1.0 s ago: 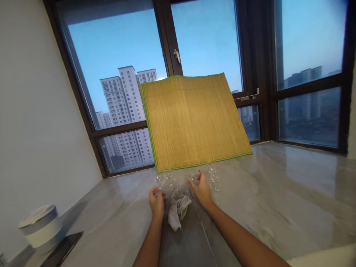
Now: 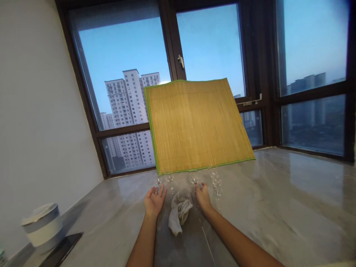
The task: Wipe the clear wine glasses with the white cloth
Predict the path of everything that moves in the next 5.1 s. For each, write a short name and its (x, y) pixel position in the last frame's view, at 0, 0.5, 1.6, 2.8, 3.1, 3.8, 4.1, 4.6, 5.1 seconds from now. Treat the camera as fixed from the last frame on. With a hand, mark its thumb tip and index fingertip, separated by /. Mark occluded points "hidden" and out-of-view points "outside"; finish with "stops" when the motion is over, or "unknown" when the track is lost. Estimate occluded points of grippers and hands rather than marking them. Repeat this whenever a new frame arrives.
white cloth: (180, 212) (180, 212) (178, 212) (187, 189) (191, 185) (185, 187) (185, 187) (186, 190) (185, 192)
clear wine glass: (159, 182) (159, 182) (163, 186) (175, 192) (181, 191) (176, 189) (176, 189) (178, 190) (176, 193)
left hand: (155, 188)/(154, 189) (158, 187)/(157, 188) (161, 187)/(161, 187) (177, 197)/(175, 186) (181, 199)/(180, 187) (177, 194)/(173, 183) (178, 195)/(173, 185) (180, 196)/(176, 186) (185, 199)/(182, 189)
right hand: (198, 184)/(199, 182) (192, 193)/(193, 192) (178, 212)/(176, 191) (190, 188)/(193, 175) (195, 185)/(198, 173) (185, 192)/(190, 176) (186, 194)/(189, 176) (185, 194)/(186, 179) unknown

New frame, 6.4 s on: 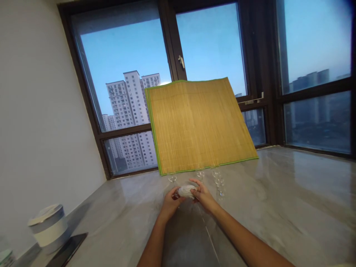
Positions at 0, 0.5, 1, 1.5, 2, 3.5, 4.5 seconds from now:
white cloth: (187, 191) (188, 190) (184, 204) (191, 209) stops
clear wine glass: (181, 193) (180, 192) (171, 191) (183, 190) (199, 182) (203, 179) (202, 178)
left hand: (186, 198)/(183, 188) (184, 195)/(182, 189) (165, 184)/(169, 185) (184, 194)/(178, 183) (175, 189)/(171, 181) (179, 198)/(178, 194) (169, 189)/(166, 185)
right hand: (190, 189)/(189, 180) (192, 186)/(192, 179) (186, 200)/(184, 187) (185, 193)/(189, 180) (196, 181)/(201, 170) (200, 179)/(203, 170) (188, 218)/(182, 190)

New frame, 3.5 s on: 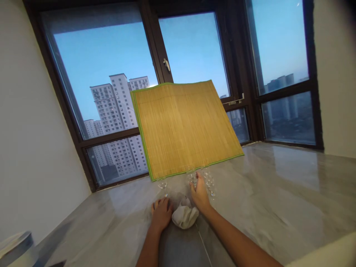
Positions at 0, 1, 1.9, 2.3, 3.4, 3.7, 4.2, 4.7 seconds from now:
white cloth: (185, 215) (182, 216) (180, 195) (179, 193) (181, 189) (181, 188) (183, 193) (180, 196)
clear wine glass: (162, 185) (162, 185) (164, 193) (169, 197) (172, 196) stops
left hand: (171, 204)/(171, 199) (160, 196)/(157, 192) (165, 192)/(163, 192) (171, 203)/(167, 193) (175, 201)/(169, 189) (175, 201)/(170, 189) (175, 202)/(171, 190) (172, 201)/(168, 190)
right hand: (191, 182)/(194, 172) (180, 225)/(173, 195) (182, 201)/(181, 181) (181, 196)/(181, 180) (183, 196)/(182, 180) (185, 199)/(182, 180) (186, 195)/(183, 179) (183, 205)/(178, 184)

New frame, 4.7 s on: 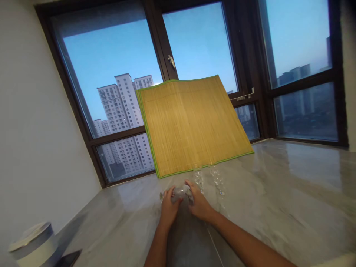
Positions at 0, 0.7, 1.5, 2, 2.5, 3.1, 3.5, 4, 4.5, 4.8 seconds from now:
left hand: (180, 198)/(175, 187) (183, 201)/(179, 190) (184, 200)/(180, 189) (189, 205)/(186, 191) (189, 203)/(185, 192) (189, 203)/(184, 191) (189, 202)/(185, 193) (187, 200)/(184, 192) (188, 204)/(184, 191) (187, 201)/(183, 190)
right hand: (191, 203)/(185, 181) (193, 192)/(191, 180) (188, 196)/(190, 178) (188, 193)/(186, 180) (187, 192)/(186, 181) (188, 189)/(186, 181) (189, 188)/(186, 181) (191, 186)/(186, 181) stops

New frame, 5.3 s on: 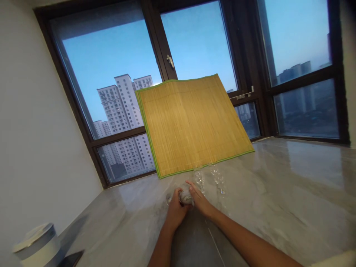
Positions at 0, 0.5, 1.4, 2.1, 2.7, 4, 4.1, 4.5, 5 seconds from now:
left hand: (189, 205)/(183, 191) (188, 198)/(185, 191) (187, 198)/(185, 191) (190, 199)/(187, 189) stops

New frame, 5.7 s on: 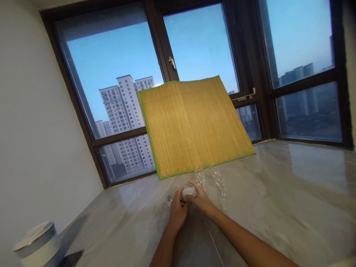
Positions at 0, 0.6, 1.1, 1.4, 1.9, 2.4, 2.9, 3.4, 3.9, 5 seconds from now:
white cloth: (189, 193) (187, 194) (187, 194) (186, 194) (187, 194) (186, 196) (184, 192) (191, 189) (189, 220) (189, 220)
clear wine glass: (184, 195) (183, 196) (183, 196) (183, 196) (183, 197) (184, 197) (182, 196) (170, 192) (172, 192) (204, 186)
left hand: (189, 199)/(184, 188) (188, 198)/(186, 190) (189, 202)/(186, 189) (190, 199)/(187, 189) (190, 201)/(186, 190) (192, 202)/(185, 190) (189, 197)/(184, 189) (175, 192)/(167, 187) (175, 192)/(165, 184) (182, 195)/(177, 186)
right hand: (186, 195)/(187, 181) (189, 188)/(188, 179) (189, 188)/(189, 178) (190, 188)/(190, 179) (190, 188)/(190, 179) (189, 189)/(189, 179) (191, 186)/(190, 177) (199, 182)/(199, 173) (185, 196)/(187, 182) (197, 185)/(205, 172)

